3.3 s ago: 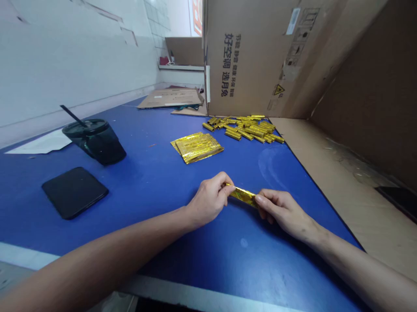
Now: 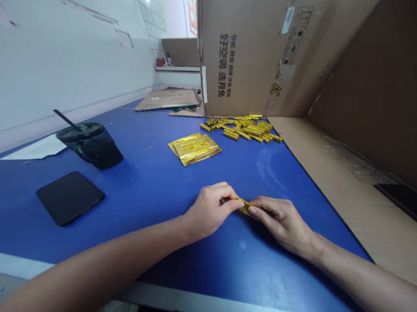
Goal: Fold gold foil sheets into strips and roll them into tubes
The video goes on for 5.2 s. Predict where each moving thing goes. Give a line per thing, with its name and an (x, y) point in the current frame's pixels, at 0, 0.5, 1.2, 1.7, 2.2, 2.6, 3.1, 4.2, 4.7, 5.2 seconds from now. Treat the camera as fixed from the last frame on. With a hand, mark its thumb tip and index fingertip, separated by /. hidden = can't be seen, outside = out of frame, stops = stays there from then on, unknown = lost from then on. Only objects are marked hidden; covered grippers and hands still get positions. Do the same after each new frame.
folded gold foil strip: (245, 206) (245, 208) (241, 195) (239, 198) (239, 201) (237, 199) (237, 199) stops
left hand: (241, 201)/(238, 208) (239, 202)/(243, 203) (231, 194)/(229, 197) (232, 199)/(234, 198) (230, 201)/(229, 203) (230, 198)/(230, 199) (237, 202)/(235, 197) (240, 228)/(244, 200) (239, 231)/(240, 196) (240, 233)/(241, 197)
right hand: (251, 209)/(246, 217) (251, 209)/(252, 221) (255, 200)/(247, 195) (251, 207)/(247, 203) (251, 215)/(249, 216) (245, 233)/(237, 213) (246, 233)/(236, 212) (245, 238)/(239, 218) (245, 235)/(243, 211) (239, 247)/(237, 215)

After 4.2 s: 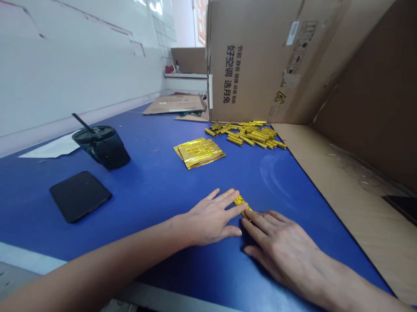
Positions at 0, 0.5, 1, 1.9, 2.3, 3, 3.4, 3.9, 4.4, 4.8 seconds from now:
left hand: (242, 233)/(247, 206) (241, 237)/(243, 201) (242, 239)/(244, 203) (240, 236)/(245, 201) (239, 240)/(248, 206) (252, 248)/(250, 202) (245, 228)/(247, 196) (247, 283)/(237, 215) (251, 286)/(237, 216) (230, 241)/(230, 199)
right hand: (247, 245)/(241, 224) (247, 241)/(245, 217) (241, 253)/(239, 221) (235, 264)/(237, 220) (235, 268)/(234, 228) (236, 277)/(236, 236) (235, 277)/(232, 231) (251, 226)/(249, 211) (243, 245)/(242, 207) (246, 244)/(244, 208)

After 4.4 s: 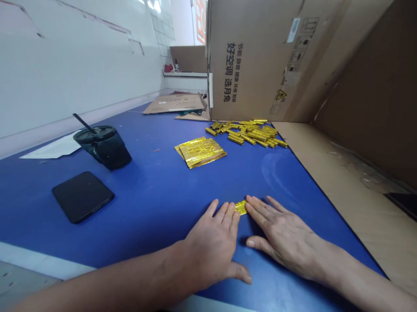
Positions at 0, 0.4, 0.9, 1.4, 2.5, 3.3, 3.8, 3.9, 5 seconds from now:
folded gold foil strip: (240, 208) (239, 201) (234, 194) (241, 200) (244, 198) (249, 202) (249, 209) (253, 210) (248, 198)
left hand: (256, 284)/(240, 215) (234, 240)/(233, 198) (258, 257)/(253, 203) (249, 233)/(238, 190) (245, 223)/(239, 190) (243, 201)/(245, 201) (245, 201)/(244, 209) (247, 205)/(247, 211) (241, 193)/(243, 195)
right hand: (248, 243)/(245, 206) (250, 243)/(247, 206) (248, 242)/(244, 207) (247, 242)/(245, 208) (254, 220)/(249, 203) (263, 197)/(261, 206) (258, 210)/(264, 225) (256, 214)/(259, 225) (265, 208)/(256, 187)

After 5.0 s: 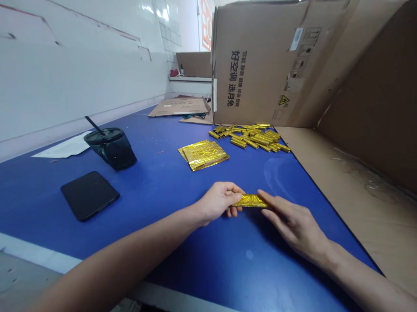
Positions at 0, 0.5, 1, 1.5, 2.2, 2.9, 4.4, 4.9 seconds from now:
folded gold foil strip: (250, 201) (255, 205) (255, 204) (255, 207) (253, 208) (259, 218) (255, 211) (255, 218)
left hand: (243, 196)/(245, 198) (247, 208)/(248, 209) (245, 206)/(247, 208) (247, 194)/(246, 207) (249, 202)/(249, 197) (252, 211)/(251, 222) (248, 211)/(248, 217) (251, 214)/(249, 225)
right hand: (267, 212)/(258, 191) (262, 209)/(265, 218) (261, 209)/(261, 215) (260, 210)/(258, 217) (261, 209)/(257, 212) (256, 220)/(259, 229) (258, 213)/(260, 218) (259, 214)/(269, 232)

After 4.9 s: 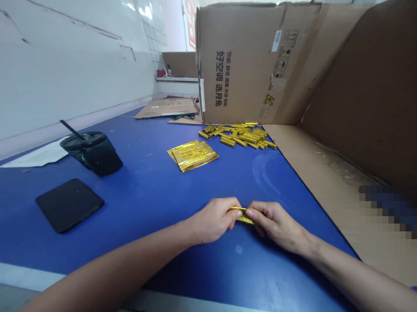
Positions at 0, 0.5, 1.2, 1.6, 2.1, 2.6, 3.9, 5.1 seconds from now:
folded gold foil strip: (242, 214) (240, 210) (239, 207) (241, 206) (243, 215) (242, 208) (247, 228) (240, 204)
left hand: (238, 210)/(237, 222) (235, 200)/(230, 214) (234, 197)/(227, 210) (235, 198)/(233, 206) (242, 219)/(233, 226) (236, 208)/(230, 217) (242, 204)/(234, 217) (231, 202)/(232, 194)
right hand: (246, 210)/(255, 226) (249, 209)/(261, 228) (248, 211)/(258, 229) (247, 213)/(261, 224) (246, 214)/(262, 225) (250, 208)/(259, 223) (243, 217)/(257, 232) (250, 204)/(247, 206)

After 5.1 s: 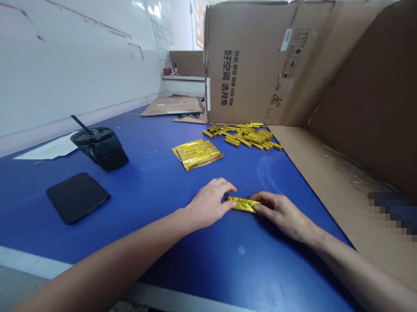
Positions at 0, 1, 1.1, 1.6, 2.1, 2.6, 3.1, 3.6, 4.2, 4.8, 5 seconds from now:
left hand: (235, 202)/(236, 193) (231, 200)/(230, 205) (231, 199)/(232, 204) (230, 197)/(235, 200) (236, 202)/(239, 198) (234, 199)/(235, 195) (238, 209)/(237, 210) (229, 207)/(228, 211) (229, 200)/(228, 202) (227, 199)/(226, 200) (227, 198)/(225, 200)
right hand: (254, 205)/(250, 207) (255, 209)/(246, 203) (254, 208)/(246, 202) (257, 202)/(257, 190) (256, 201)/(253, 199) (253, 208)/(245, 204) (248, 214)/(246, 216) (253, 212)/(248, 212) (256, 205)/(255, 211) (254, 204)/(254, 208) (253, 209)/(253, 212)

